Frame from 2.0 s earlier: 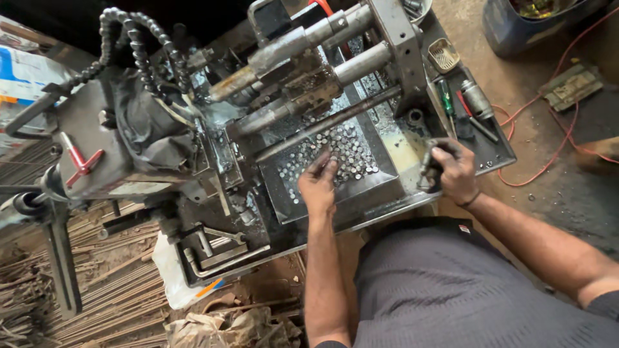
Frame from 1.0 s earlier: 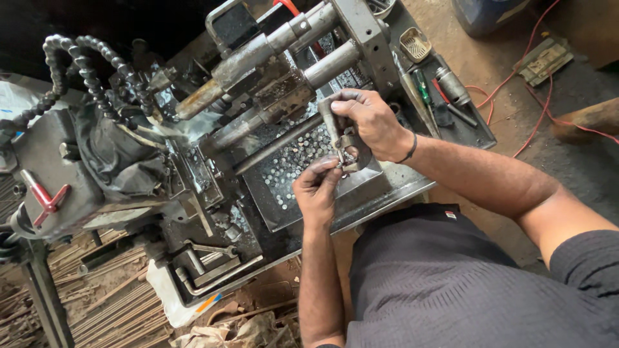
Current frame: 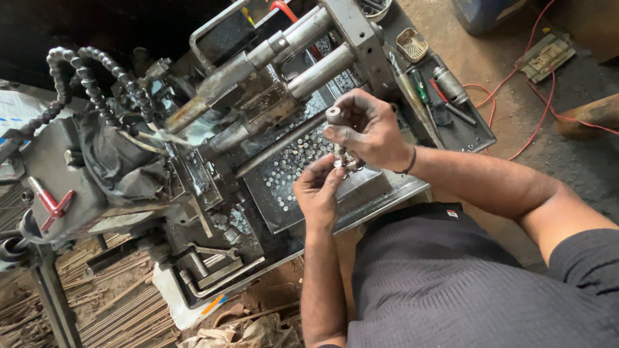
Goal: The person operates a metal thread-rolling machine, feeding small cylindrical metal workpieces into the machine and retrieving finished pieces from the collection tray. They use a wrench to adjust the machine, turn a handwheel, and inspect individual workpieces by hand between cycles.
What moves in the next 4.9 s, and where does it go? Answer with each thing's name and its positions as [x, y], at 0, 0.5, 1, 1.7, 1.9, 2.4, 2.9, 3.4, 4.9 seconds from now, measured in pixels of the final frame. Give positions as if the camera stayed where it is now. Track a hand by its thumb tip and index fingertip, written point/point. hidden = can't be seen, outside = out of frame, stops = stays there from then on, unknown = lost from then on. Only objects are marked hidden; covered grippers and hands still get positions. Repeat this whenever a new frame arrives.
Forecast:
metal micrometer: [340, 140] [440, 92] [440, 119] [448, 132] stops
left hand: [339, 170]/[331, 158] [333, 170]/[324, 158] [304, 179]/[284, 173] [308, 179]/[297, 175] [282, 144]/[273, 136] [197, 48]/[185, 40] [203, 44]/[198, 50] [212, 42]/[208, 45] [209, 47]/[204, 57]
right hand: [332, 126]/[331, 114] [444, 72]/[445, 57] [437, 115]/[438, 106] [456, 106]/[451, 101] [450, 62]/[453, 58] [291, 8]/outside [203, 39]/[204, 34] [207, 41]/[227, 39] unknown

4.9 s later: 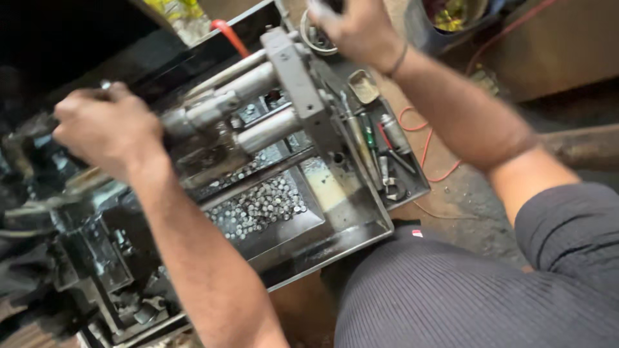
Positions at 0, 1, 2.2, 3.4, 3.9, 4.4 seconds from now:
long thin steel wrench: hidden [306, 128] [285, 123] hidden hidden hidden
left hand: [117, 86]/[109, 98] [122, 79]/[83, 93] [117, 84]/[104, 94] [142, 66]/[143, 79] [138, 69]/[141, 76] [107, 79]/[108, 77]

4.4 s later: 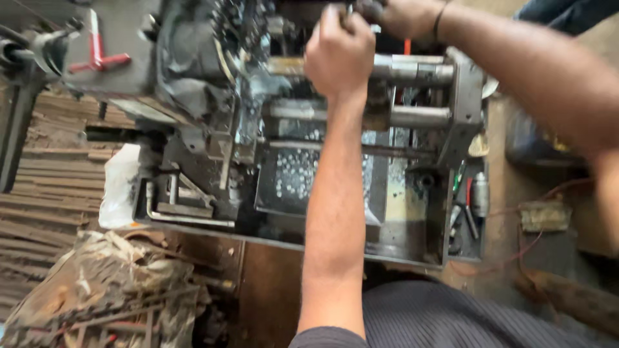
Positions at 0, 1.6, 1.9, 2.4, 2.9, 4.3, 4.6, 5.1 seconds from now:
left hand: [345, 15]/[343, 15] [277, 206]/[272, 196] [272, 202]/[268, 195] [288, 206]/[286, 200] [296, 212]/[292, 205] [297, 177]/[281, 156] [289, 106]/[290, 98] [284, 91]/[292, 80]

